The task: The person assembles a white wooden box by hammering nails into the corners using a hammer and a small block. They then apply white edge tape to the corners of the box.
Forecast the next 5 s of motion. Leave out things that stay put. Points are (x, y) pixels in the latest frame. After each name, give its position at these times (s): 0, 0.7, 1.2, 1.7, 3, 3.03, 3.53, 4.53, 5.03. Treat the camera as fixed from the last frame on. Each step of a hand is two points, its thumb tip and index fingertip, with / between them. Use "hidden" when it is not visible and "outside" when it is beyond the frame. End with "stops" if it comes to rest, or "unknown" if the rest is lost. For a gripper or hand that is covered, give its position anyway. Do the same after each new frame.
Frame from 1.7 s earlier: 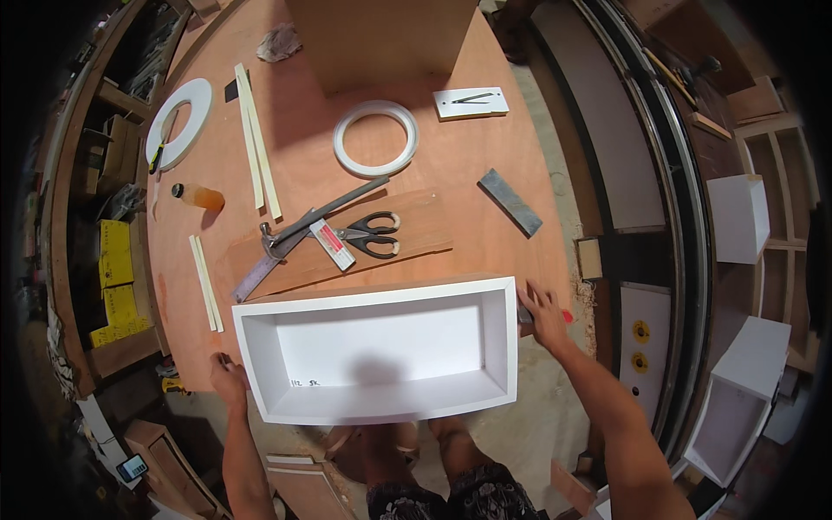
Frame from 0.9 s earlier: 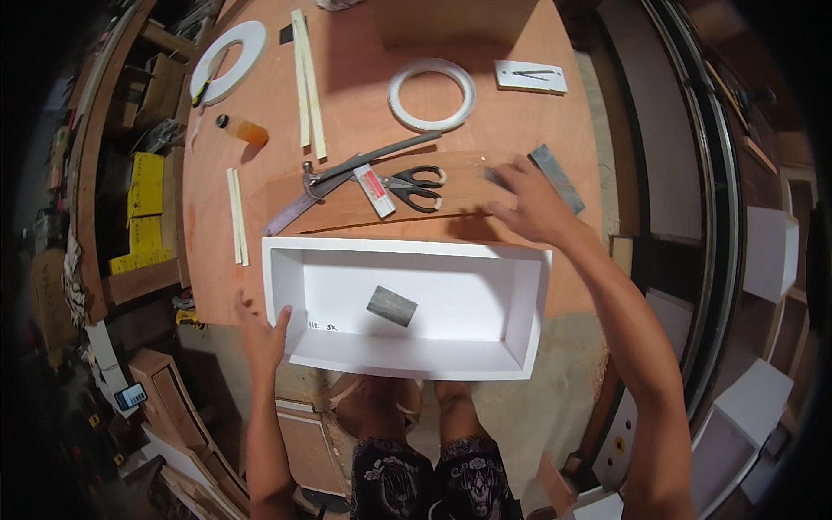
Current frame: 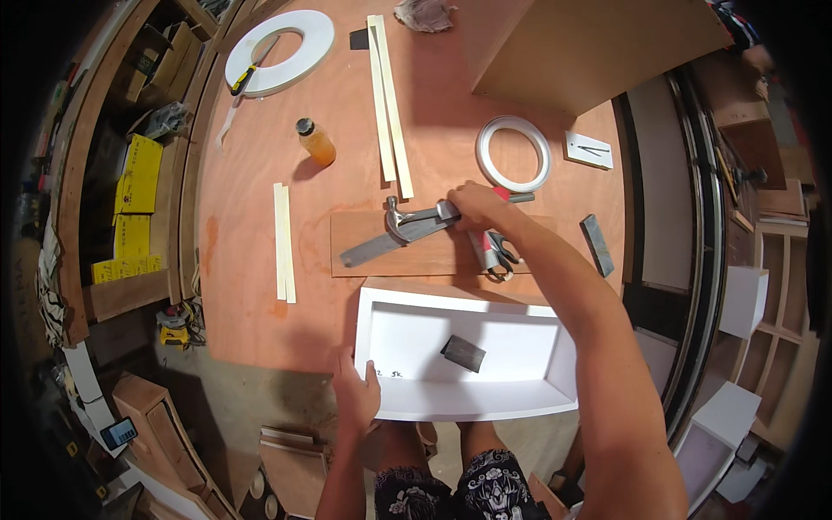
white drawer box with white edges: (465, 354) (467, 348) (474, 349) (480, 352) (279, 383) (262, 374) (205, 273) (214, 255) (212, 249)
bunch of tools (hammer, steel ruler, file, scissors): (445, 224) (466, 223) (510, 150) stops
red-handled scraper: (498, 195) (534, 202) (541, 171) (546, 144) stops
left hand: (369, 364)/(357, 350) (363, 364)/(349, 351) (363, 365)/(352, 353) (363, 362)/(351, 350) (268, 457)/(262, 450) (263, 458)/(257, 451) (242, 390)/(236, 384) (241, 362)/(232, 366) (342, 411)/(342, 409)
right hand: (462, 227)/(456, 203) (495, 209)/(493, 190) (540, 156)/(537, 137) (574, 244)/(587, 227) (359, 297)/(360, 258) (312, 276)/(312, 241) (190, 145)/(187, 129) (357, 427)/(354, 419) (574, 407)/(575, 410)

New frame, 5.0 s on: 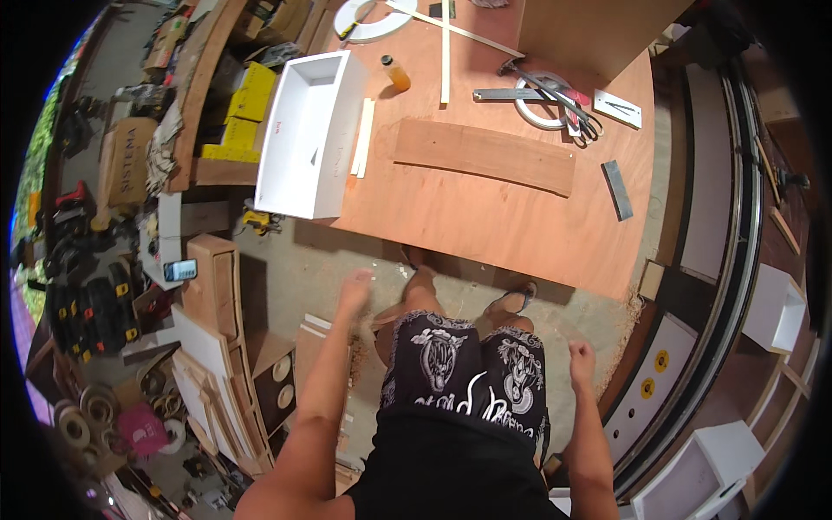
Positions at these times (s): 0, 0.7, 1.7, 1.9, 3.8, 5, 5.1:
white drawer box with bare plywood edges: hidden (773, 297) (773, 297) (773, 297) (764, 312) (455, 228) (456, 220)
left hand: (368, 274)/(369, 276) (483, 355)/(464, 338) (553, 374)/(538, 356) (581, 371)/(566, 357) (739, 328)/(735, 321) (367, 227)/(369, 212) (364, 223)/(367, 209)
right hand: (571, 344)/(571, 348) (544, 406)/(542, 404) (601, 434)/(598, 433) (664, 413)/(662, 412) unknown

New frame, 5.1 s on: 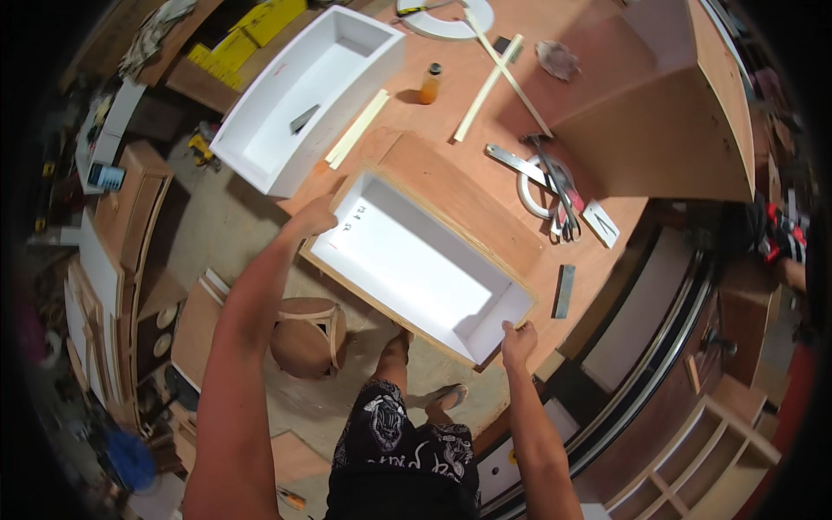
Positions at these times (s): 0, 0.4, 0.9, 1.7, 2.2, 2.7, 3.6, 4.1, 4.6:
white drawer box with bare plywood edges: (416, 260) (416, 273) (424, 271) (433, 276) stops
long edge banding strip: (508, 74) (508, 74) (508, 74) (508, 74) (508, 74) (508, 74) (508, 74) (508, 74) (514, 96)
long edge banding strip: (487, 87) (487, 87) (487, 87) (487, 87) (487, 87) (487, 87) (488, 80) (489, 99) (454, 140)
left hand: (326, 224)/(333, 208) (324, 218)/(323, 204) (334, 205)/(329, 197) (333, 195)/(322, 190) (332, 190)/(321, 183) (341, 200)/(330, 194) (462, 136)/(455, 143) (463, 140)/(464, 146) (404, 186)/(402, 192)
right hand: (503, 321)/(510, 323) (496, 322)/(503, 323) (503, 321)/(509, 322) (504, 319)/(510, 320) (499, 317)/(508, 318) (511, 324)/(518, 323) (458, 422)/(458, 422) (563, 253)/(580, 242) (527, 137)/(531, 133)

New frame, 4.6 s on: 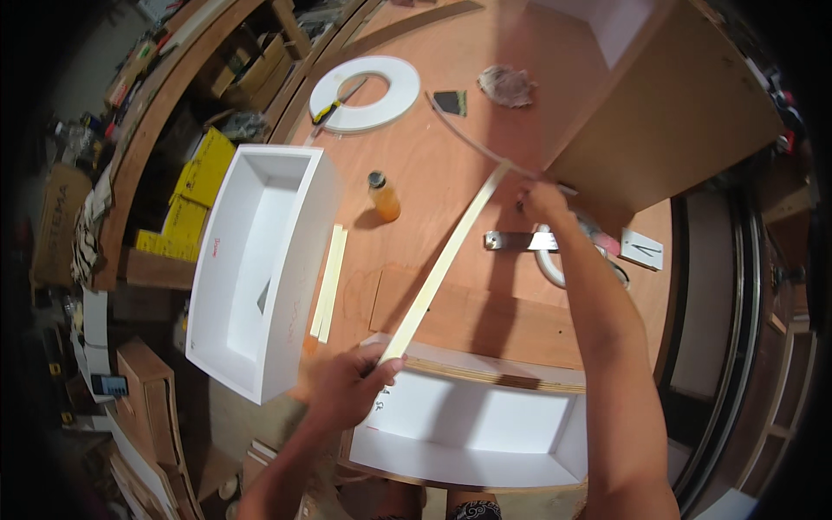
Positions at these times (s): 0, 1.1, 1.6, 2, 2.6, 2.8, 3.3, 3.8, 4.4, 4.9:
long edge banding strip: (487, 152) (538, 424) outside outside outside outside (562, 487) (534, 470) (518, 447) (505, 409)
long edge banding strip: (442, 264) (425, 247) stops
left hand: (402, 361)/(405, 362) (355, 386)/(334, 354) outside/(516, 507) outside outside outside outside (440, 486)/(401, 453) (433, 445)/(387, 436) (389, 390)/(368, 374)
right hand: (523, 196)/(526, 188) (617, 498)/(625, 477) outside outside outside/(589, 509) (637, 493)/(629, 465) (650, 458)/(664, 441) (660, 438)/(662, 434) (647, 434)/(649, 432) (646, 416)/(650, 407)

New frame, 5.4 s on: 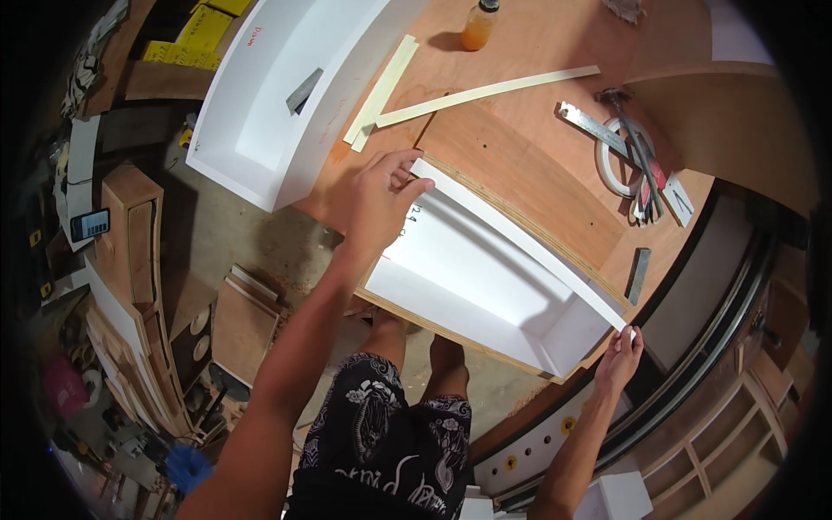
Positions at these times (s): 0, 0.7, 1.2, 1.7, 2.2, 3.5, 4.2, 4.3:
long edge banding strip: (526, 240) (531, 221) (512, 216) (496, 195) (494, 192) (493, 194) (512, 207) (512, 208)
left hand: (429, 183)/(417, 156) (421, 152)/(418, 148) (420, 151)/(416, 148) (425, 153)/(421, 154) (425, 150)/(424, 151) (426, 158)/(420, 152) stops
right hand: (629, 328)/(635, 324) (635, 316)/(641, 311) (550, 260)/(553, 208) (504, 208)/(491, 181) (502, 208)/(492, 180) (500, 210)/(491, 185) (485, 201)/(488, 186) (484, 201)/(488, 186)

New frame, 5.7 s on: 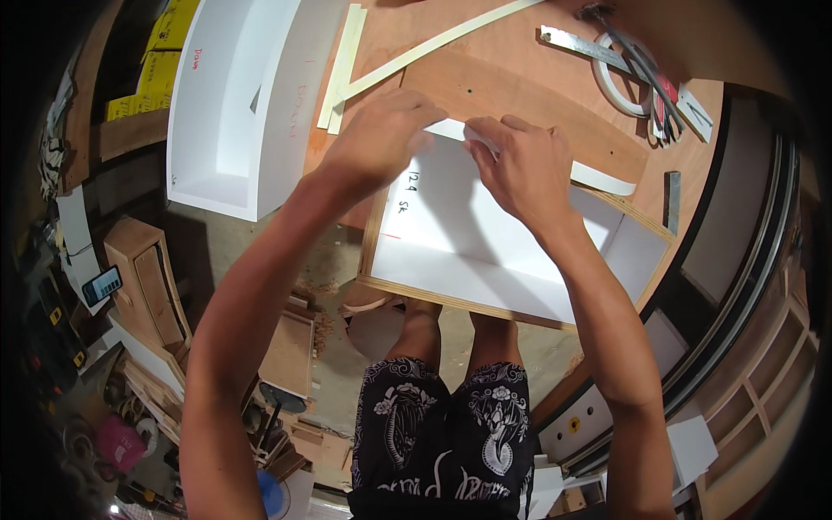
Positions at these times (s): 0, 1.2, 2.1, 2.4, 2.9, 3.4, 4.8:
left hand: (424, 128)/(439, 109) (395, 110)/(396, 107) (400, 118)/(399, 116) (404, 125)/(414, 98) (458, 142)/(469, 121) (468, 146)/(485, 133) (521, 158)/(530, 144)
right hand: (481, 144)/(481, 144) (424, 121)/(420, 110) (425, 130)/(421, 119) (478, 150)/(470, 122) (539, 170)/(536, 156) (532, 164)/(531, 157) (557, 169)/(556, 158)

